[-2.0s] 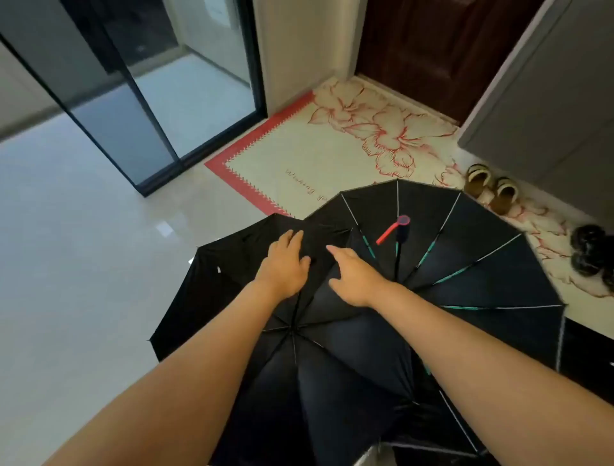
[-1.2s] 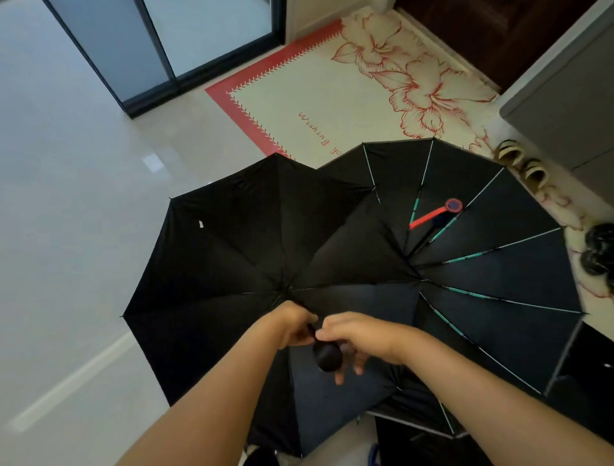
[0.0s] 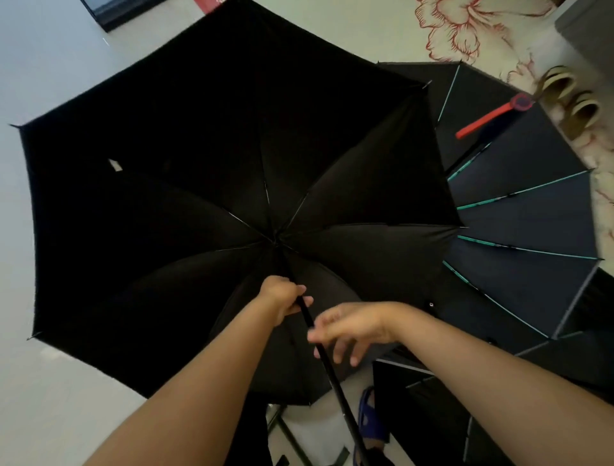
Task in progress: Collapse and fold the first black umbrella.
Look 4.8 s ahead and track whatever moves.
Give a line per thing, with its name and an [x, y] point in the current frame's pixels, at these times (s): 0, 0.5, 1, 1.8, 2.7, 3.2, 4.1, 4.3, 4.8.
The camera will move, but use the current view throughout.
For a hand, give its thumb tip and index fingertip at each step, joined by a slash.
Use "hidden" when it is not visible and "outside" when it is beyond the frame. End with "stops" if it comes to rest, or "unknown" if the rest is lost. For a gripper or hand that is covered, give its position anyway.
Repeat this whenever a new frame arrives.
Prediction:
black umbrella with blue outer canopy: [278, 240] [312, 257] [325, 249] [314, 249] [310, 248] [299, 256] [299, 253] [294, 256] [292, 256]
left hand: [302, 291]/[297, 285] [301, 340]/[302, 325] [324, 295]/[331, 305] [320, 299]/[328, 307] [320, 303]/[326, 304] [329, 268]/[325, 263] [358, 223]/[340, 247] [337, 221]/[320, 252] [309, 248]/[317, 242]
right hand: [304, 332]/[311, 340] [306, 273]/[303, 274] [317, 256]/[310, 267] [317, 256]/[305, 264] [304, 283]/[298, 290] [337, 255]/[319, 250] [327, 242]/[342, 240] [316, 242]/[327, 228] [304, 251]/[317, 234]

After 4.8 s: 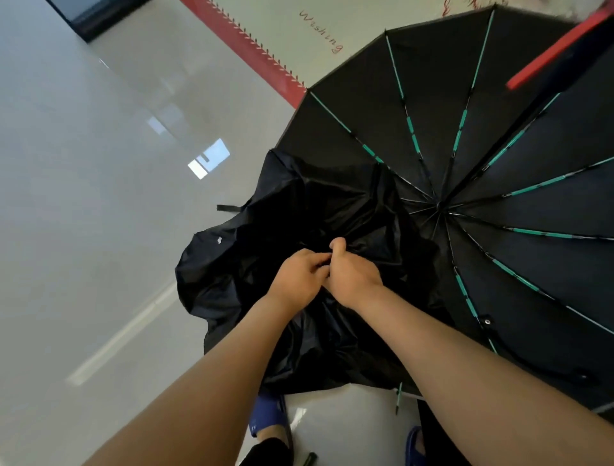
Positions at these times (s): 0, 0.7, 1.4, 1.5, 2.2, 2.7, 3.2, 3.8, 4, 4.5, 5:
black umbrella with blue outer canopy: [307, 274] [304, 278] [283, 242] stops
left hand: [327, 267]/[337, 258] [315, 260]/[312, 251] outside outside outside outside outside outside outside outside outside
right hand: [320, 271]/[336, 248] [309, 273]/[327, 241] outside outside outside outside outside outside outside outside outside

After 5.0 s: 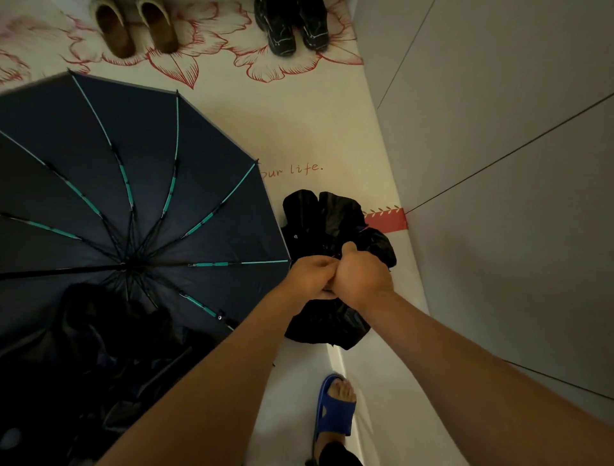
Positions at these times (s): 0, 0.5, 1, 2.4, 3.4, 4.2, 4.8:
large teal-ribbed umbrella with red strap: [129, 266] [129, 266] [129, 266] [129, 266] [142, 263] [113, 231] [93, 212]
left hand: [338, 266]/[343, 265] [355, 279]/[358, 265] [337, 271]/[338, 261] outside outside outside [28, 311]/[45, 311]
right hand: [340, 267]/[347, 260] [354, 255]/[360, 261] [340, 254]/[343, 255] [24, 296]/[16, 269] outside outside [25, 320]/[54, 341]

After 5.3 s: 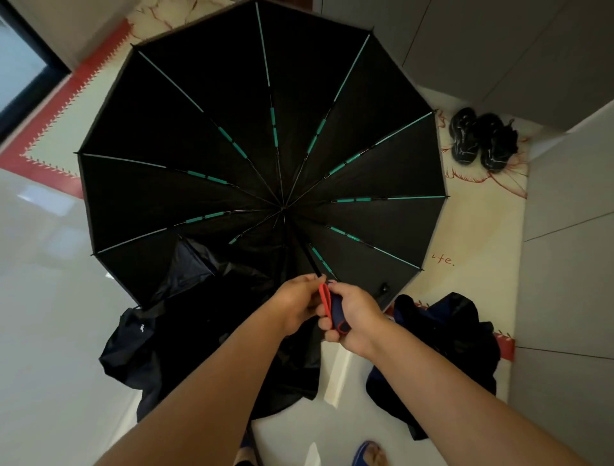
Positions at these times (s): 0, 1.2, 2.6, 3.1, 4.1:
black umbrella with blue outer canopy: [216, 336] [216, 336] [216, 336] [216, 336] [260, 331]
large teal-ribbed umbrella with red strap: [283, 209] [343, 255] [344, 246] [345, 249] [354, 258]
left hand: [325, 279]/[328, 284] [360, 281]/[366, 279] [338, 239]/[336, 251] [337, 244]/[336, 236] [234, 323]/[236, 312]
right hand: [328, 286]/[316, 300] [398, 266]/[395, 270] [342, 245]/[339, 250] [341, 248]/[346, 241] [238, 353]/[231, 320]

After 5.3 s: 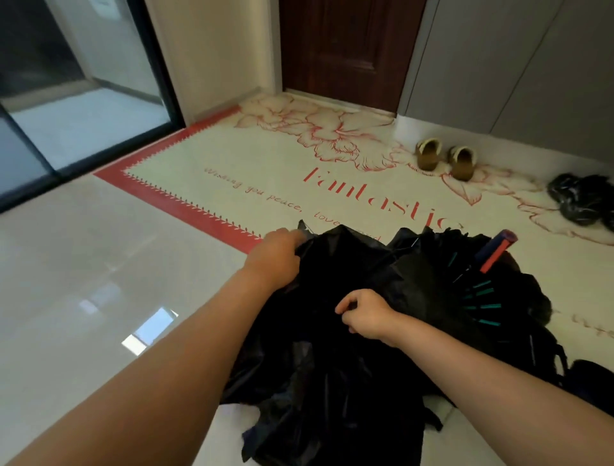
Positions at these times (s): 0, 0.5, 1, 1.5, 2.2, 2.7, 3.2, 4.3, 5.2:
black umbrella with blue outer canopy: [331, 336] [336, 316] [338, 419] [332, 438] [331, 453] outside outside outside outside
left hand: [292, 255]/[302, 234] [299, 280]/[302, 236] [293, 376]/[293, 353] [288, 410]/[286, 377] [308, 385]/[322, 370] [331, 386]/[317, 395] [288, 427]/[293, 443] [239, 455]/[236, 457] outside
right hand: [347, 316]/[338, 313] [363, 352]/[358, 352] [365, 381]/[362, 379] [341, 404]/[336, 368] [332, 407]/[328, 394] [346, 404]/[342, 390] [325, 441]/[310, 406] [345, 456]/[326, 402] [309, 430]/[304, 432]

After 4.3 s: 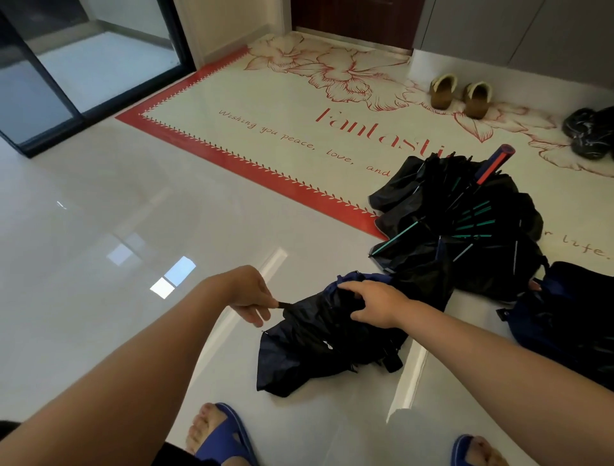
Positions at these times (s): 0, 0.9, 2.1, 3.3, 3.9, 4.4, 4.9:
black umbrella with blue outer canopy: [336, 329] [331, 333] [339, 325] [380, 238] [440, 203] [423, 207] [432, 216]
left hand: [275, 303]/[272, 308] [246, 326]/[240, 332] [287, 320]/[287, 329] [329, 221]/[323, 229] [475, 145]/[400, 97] [477, 142]/[448, 119] [444, 196]/[474, 109]
right hand: [353, 314]/[339, 283] [325, 299]/[322, 302] [359, 363]/[371, 307] [436, 220]/[431, 245] [501, 187]/[493, 194] [466, 191]/[498, 140] [472, 192]/[510, 142]

